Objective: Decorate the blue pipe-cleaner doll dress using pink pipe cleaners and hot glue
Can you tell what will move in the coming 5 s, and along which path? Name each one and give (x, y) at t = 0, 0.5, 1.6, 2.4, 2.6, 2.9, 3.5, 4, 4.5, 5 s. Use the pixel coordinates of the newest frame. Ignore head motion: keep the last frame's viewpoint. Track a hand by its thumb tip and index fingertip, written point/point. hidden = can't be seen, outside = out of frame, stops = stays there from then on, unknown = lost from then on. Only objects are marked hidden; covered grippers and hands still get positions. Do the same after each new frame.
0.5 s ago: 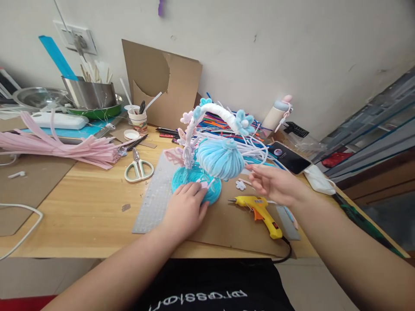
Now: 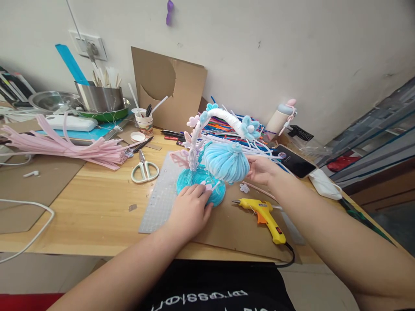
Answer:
pale pink pipe cleaner: hidden (269, 229) (194, 201) (182, 208) (181, 207) (182, 208) (181, 211) (177, 213) (167, 210) (164, 230)
left hand: (211, 204)/(212, 195) (212, 204)/(213, 195) (189, 186)/(199, 182) (177, 196)/(192, 188) (176, 197)/(191, 188) (178, 198)/(191, 188) (178, 202)/(191, 191) (177, 204)/(191, 194) (190, 183)/(194, 181) (195, 182)/(200, 188)
right hand: (241, 158)/(242, 158) (237, 200)/(230, 191) (220, 198)/(209, 191) (220, 197)/(210, 183) (219, 197)/(214, 181) (221, 199)/(215, 181) (207, 191)/(208, 182) (207, 190)/(205, 184) stops

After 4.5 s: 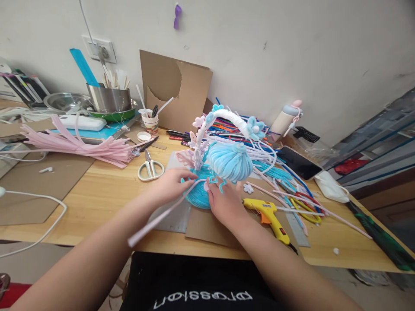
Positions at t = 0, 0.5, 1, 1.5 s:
pale pink pipe cleaner: (172, 207) (169, 226) (171, 231) (170, 232)
left hand: (194, 181)/(199, 180) (199, 181)/(204, 187) (206, 185)/(205, 185) (207, 185)/(208, 186)
right hand: (211, 188)/(207, 182) (211, 189)/(208, 183) (219, 189)/(212, 181) (224, 191)/(214, 181)

